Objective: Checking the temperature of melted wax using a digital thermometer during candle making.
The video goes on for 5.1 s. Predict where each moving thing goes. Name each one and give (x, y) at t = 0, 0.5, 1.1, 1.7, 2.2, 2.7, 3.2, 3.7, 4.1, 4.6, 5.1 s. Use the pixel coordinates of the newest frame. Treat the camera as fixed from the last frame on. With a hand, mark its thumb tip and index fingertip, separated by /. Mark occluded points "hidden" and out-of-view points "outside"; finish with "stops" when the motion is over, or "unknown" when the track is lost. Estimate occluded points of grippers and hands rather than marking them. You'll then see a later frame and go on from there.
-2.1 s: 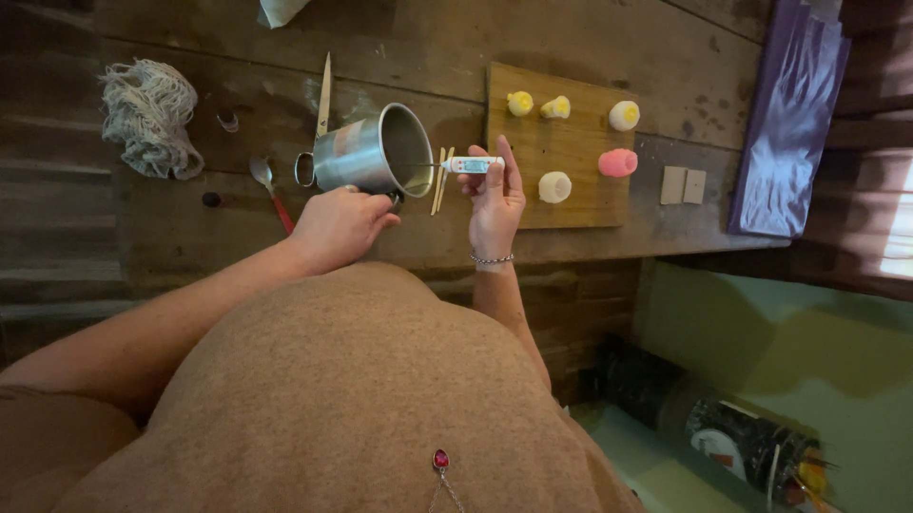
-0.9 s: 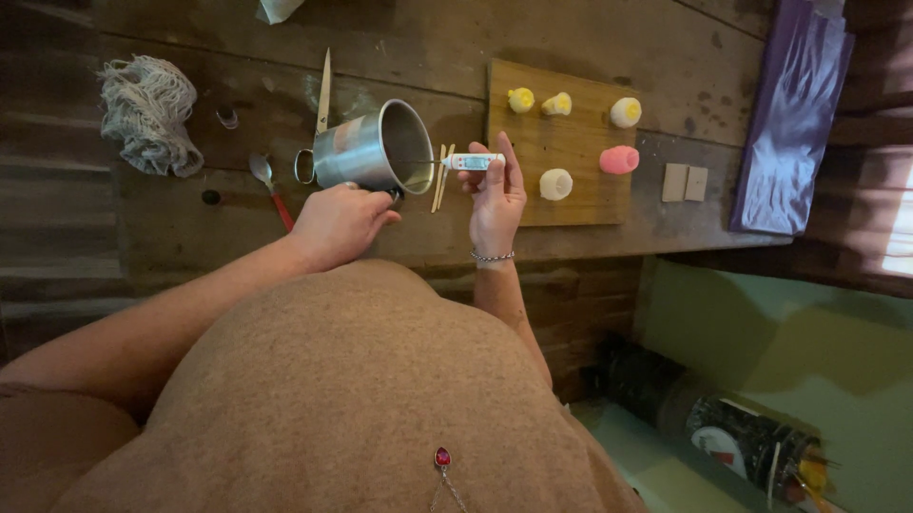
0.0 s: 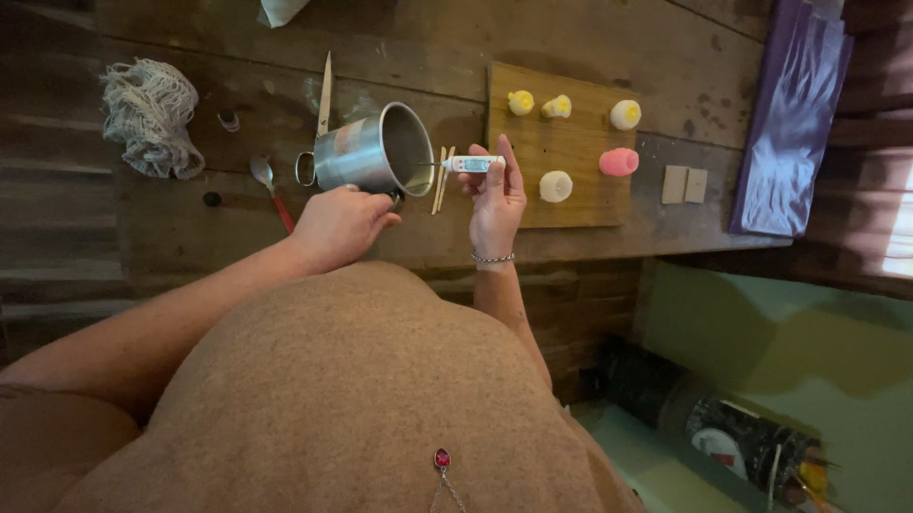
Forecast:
white digital probe thermometer: (475, 164) (475, 164) (475, 164) (474, 164) (475, 159) (482, 141) (478, 142) (475, 143) (476, 147) stops
left hand: (397, 220)/(383, 218) (395, 219)/(382, 217) (396, 219)/(383, 217) (396, 219)/(383, 217) (381, 219)/(371, 216) (372, 210)/(351, 213) (374, 213)/(355, 215) (376, 213)/(358, 217) (383, 215)/(364, 217) stops
right hand: (499, 163)/(501, 138) (500, 164)/(502, 138) (500, 164)/(502, 138) (500, 163)/(501, 138) (501, 161)/(505, 133) (509, 142)/(513, 113) (503, 143)/(507, 114) (503, 144)/(504, 115) (504, 146)/(507, 120) stops

